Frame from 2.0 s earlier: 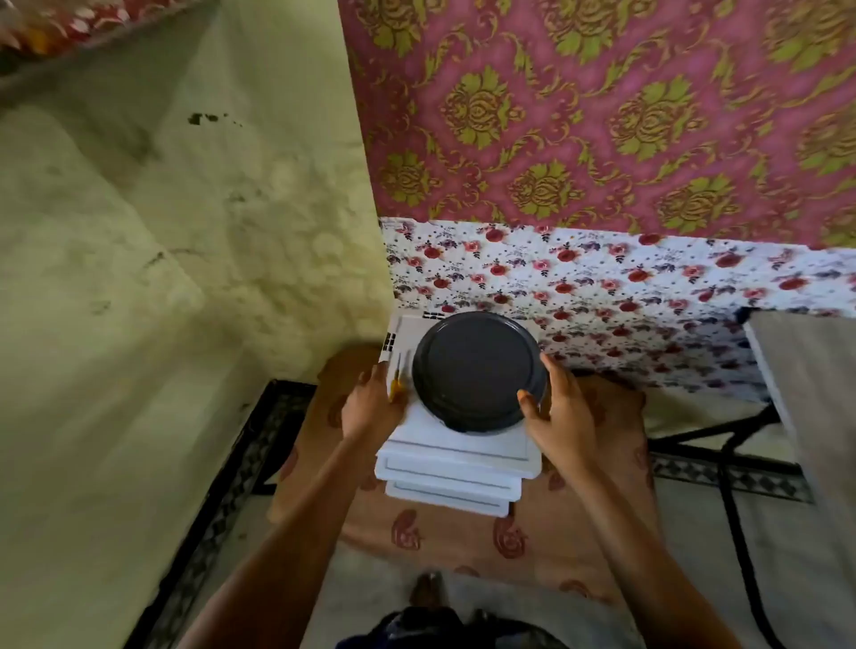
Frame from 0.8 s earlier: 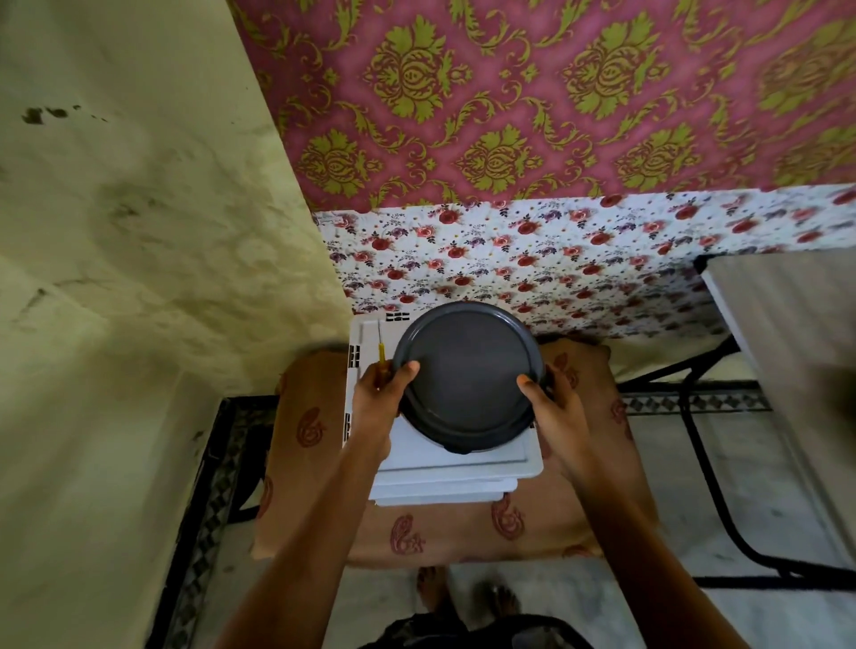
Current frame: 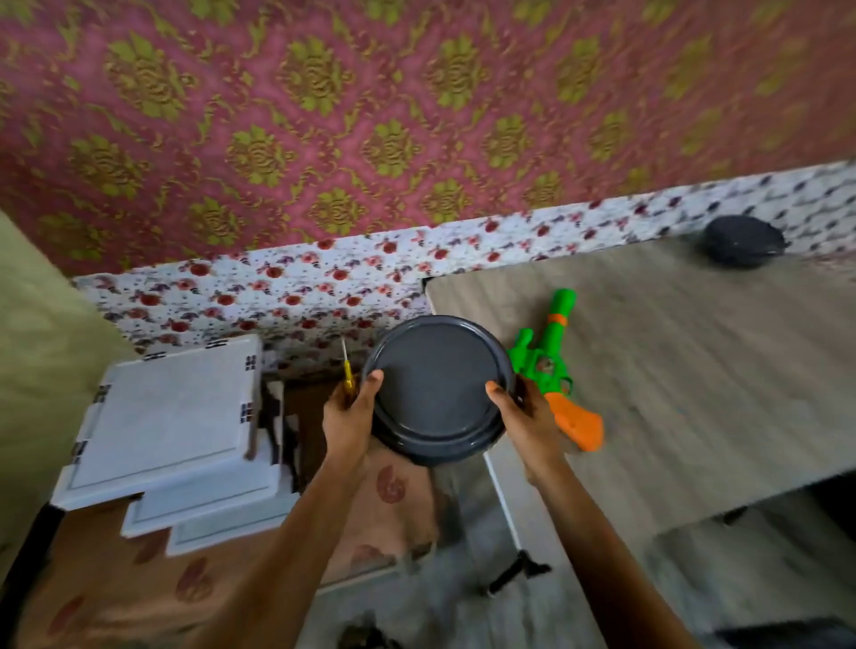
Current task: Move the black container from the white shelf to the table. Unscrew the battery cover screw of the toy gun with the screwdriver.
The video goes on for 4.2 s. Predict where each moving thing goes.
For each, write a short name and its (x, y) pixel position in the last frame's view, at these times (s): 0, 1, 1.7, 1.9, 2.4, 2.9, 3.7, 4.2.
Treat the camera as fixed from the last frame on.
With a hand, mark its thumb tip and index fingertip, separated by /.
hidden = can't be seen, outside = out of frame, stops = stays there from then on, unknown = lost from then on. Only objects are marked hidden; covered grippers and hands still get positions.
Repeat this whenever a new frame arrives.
round black lidded container: (437, 388) (615, 332) (702, 278) (691, 266) (660, 258) (670, 259) stops
yellow screwdriver: (349, 377) (554, 307) (663, 264) (658, 254) (628, 250) (637, 275) hidden hidden
green and orange toy gun: (547, 368) (547, 368) (547, 368) (547, 368) (547, 368) (547, 368) (562, 375) (642, 398)
left hand: (380, 370)/(376, 383) (574, 315)/(580, 318) (677, 269)/(677, 273) (671, 256)/(671, 260) (640, 250)/(639, 256) (634, 280)/(641, 277) (558, 374)/(542, 355) (640, 409)/(624, 396)
right hand: (488, 388)/(491, 378) (681, 321)/(676, 317) (765, 268)/(753, 265) (747, 257)/(733, 255) (703, 254)/(695, 247) (709, 281)/(709, 271) (623, 370)/(612, 342) (719, 412)/(704, 378)

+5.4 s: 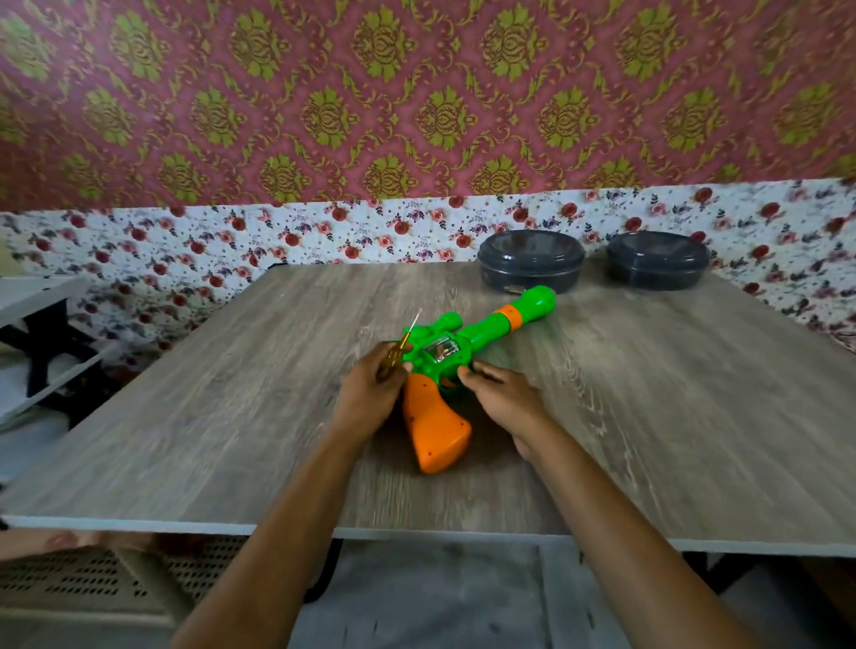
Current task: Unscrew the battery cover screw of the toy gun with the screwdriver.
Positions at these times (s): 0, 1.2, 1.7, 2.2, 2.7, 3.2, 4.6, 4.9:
yellow screwdriver: (395, 353) (359, 330) (363, 358) (387, 369) (394, 368) (401, 378) (423, 311) (422, 321)
green and orange toy gun: (444, 349) (494, 280) (495, 280) (491, 285) (485, 286) (483, 285) (493, 264) (499, 263)
left hand: (407, 363)/(412, 347) (357, 342)/(366, 328) (375, 360)/(355, 336) (398, 376)/(365, 334) (390, 371)/(369, 322) (381, 374)/(377, 349) (413, 298)/(411, 265) (442, 317)/(416, 305)
right hand: (455, 368)/(464, 361) (451, 357)/(461, 328) (458, 357)/(452, 341) (457, 362)/(448, 345) (452, 363)/(444, 347) (452, 365)/(442, 350) (462, 331)/(454, 318) (466, 330)/(458, 319)

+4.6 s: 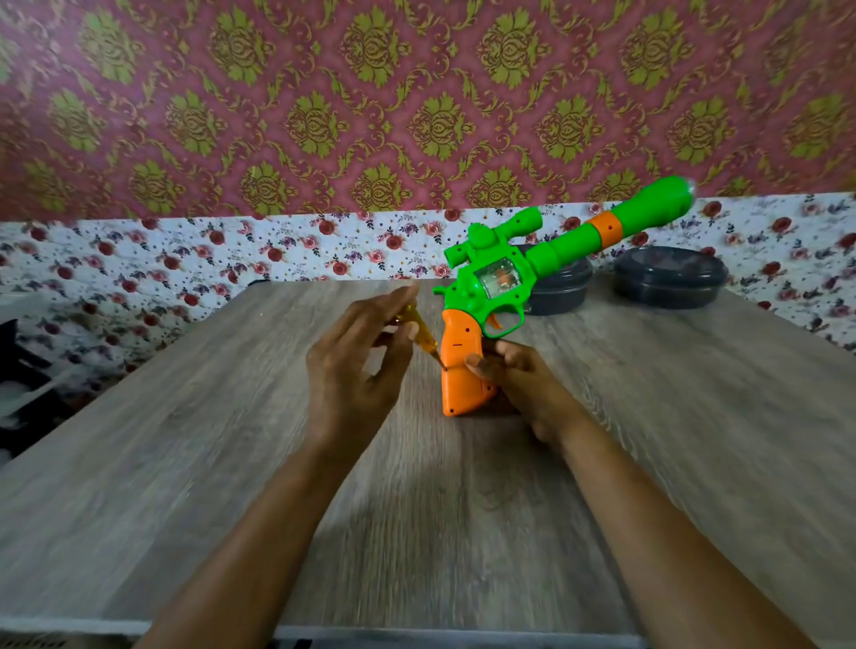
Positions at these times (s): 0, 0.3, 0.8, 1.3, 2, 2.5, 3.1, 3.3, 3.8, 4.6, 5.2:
left hand: (409, 319)/(407, 278) (446, 342)/(413, 328) (424, 330)/(431, 290) (416, 326)/(424, 294) (412, 325)/(418, 282) (425, 328)/(423, 308) (425, 324)/(413, 307) (413, 323)/(424, 292) (429, 327)/(406, 317) (429, 326)/(427, 314) (432, 333)/(400, 316)

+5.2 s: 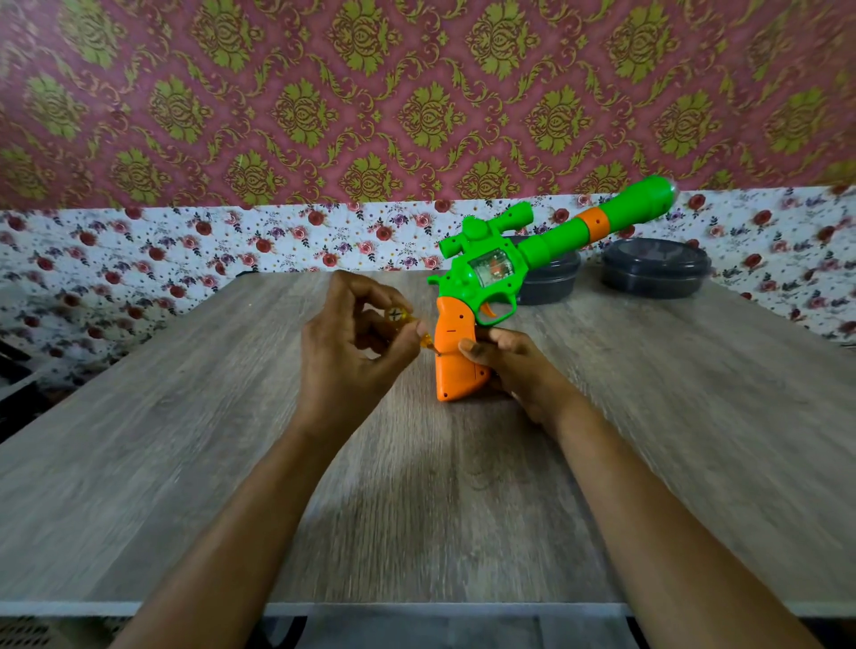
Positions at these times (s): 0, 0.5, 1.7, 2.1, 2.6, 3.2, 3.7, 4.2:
left hand: (422, 315)/(390, 297) (410, 306)/(416, 258) (414, 306)/(383, 284) (405, 304)/(394, 289) (411, 308)/(399, 299) (413, 311)/(402, 298) (417, 317)/(399, 307) (422, 316)/(412, 305)

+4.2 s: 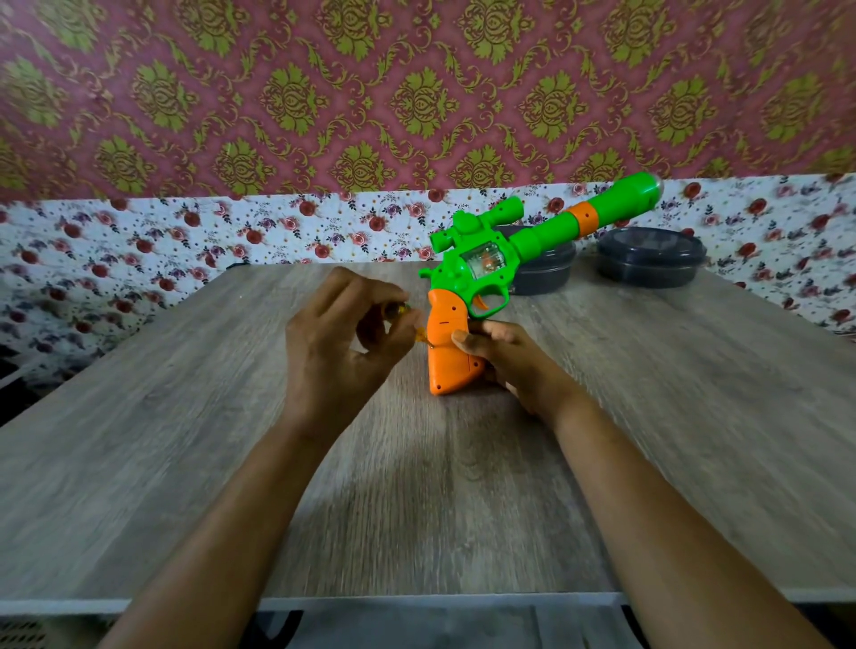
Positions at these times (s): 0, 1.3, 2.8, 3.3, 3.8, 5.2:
yellow screwdriver: (408, 321) (404, 304) (527, 526) (380, 280) (399, 304) (414, 311)
left hand: (414, 304)/(403, 294) (374, 288)/(389, 250) (483, 481)/(505, 467) (367, 273)/(357, 255) (395, 291)/(372, 256) (423, 308)/(411, 276)

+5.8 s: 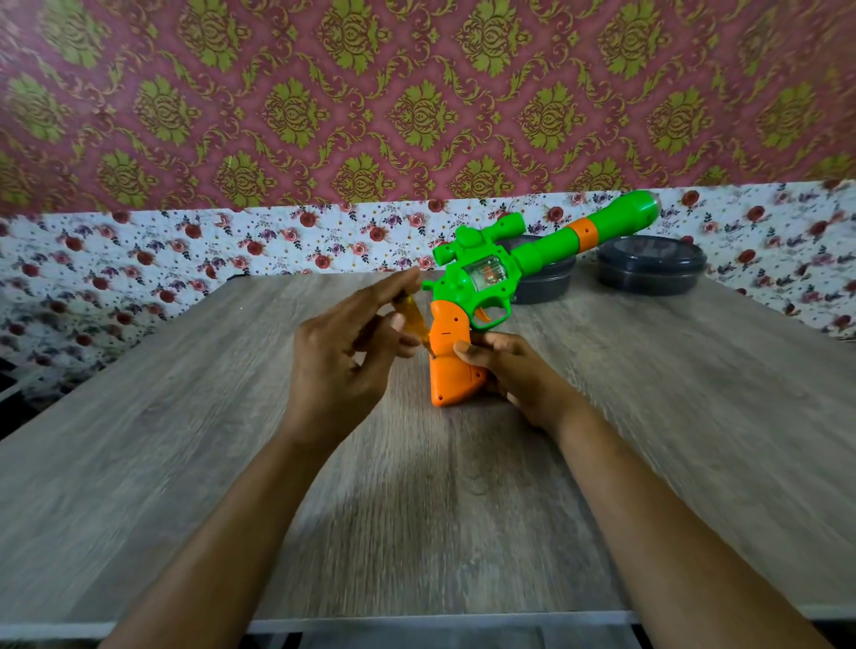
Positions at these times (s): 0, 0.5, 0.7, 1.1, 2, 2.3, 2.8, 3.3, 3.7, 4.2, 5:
yellow screwdriver: (412, 318) (408, 330) (411, 318) (409, 328) (400, 334) (396, 331) (398, 330) (407, 319) (406, 329) (405, 317) (405, 332)
left hand: (401, 310)/(414, 268) (419, 313)/(415, 273) (399, 303)/(417, 265) (415, 316)/(382, 299) (411, 308)/(367, 302) (406, 300)/(395, 296) (423, 313)/(375, 302) (395, 305)/(403, 262) (409, 306)/(368, 292) (407, 302)/(385, 275) (425, 319)/(388, 301)

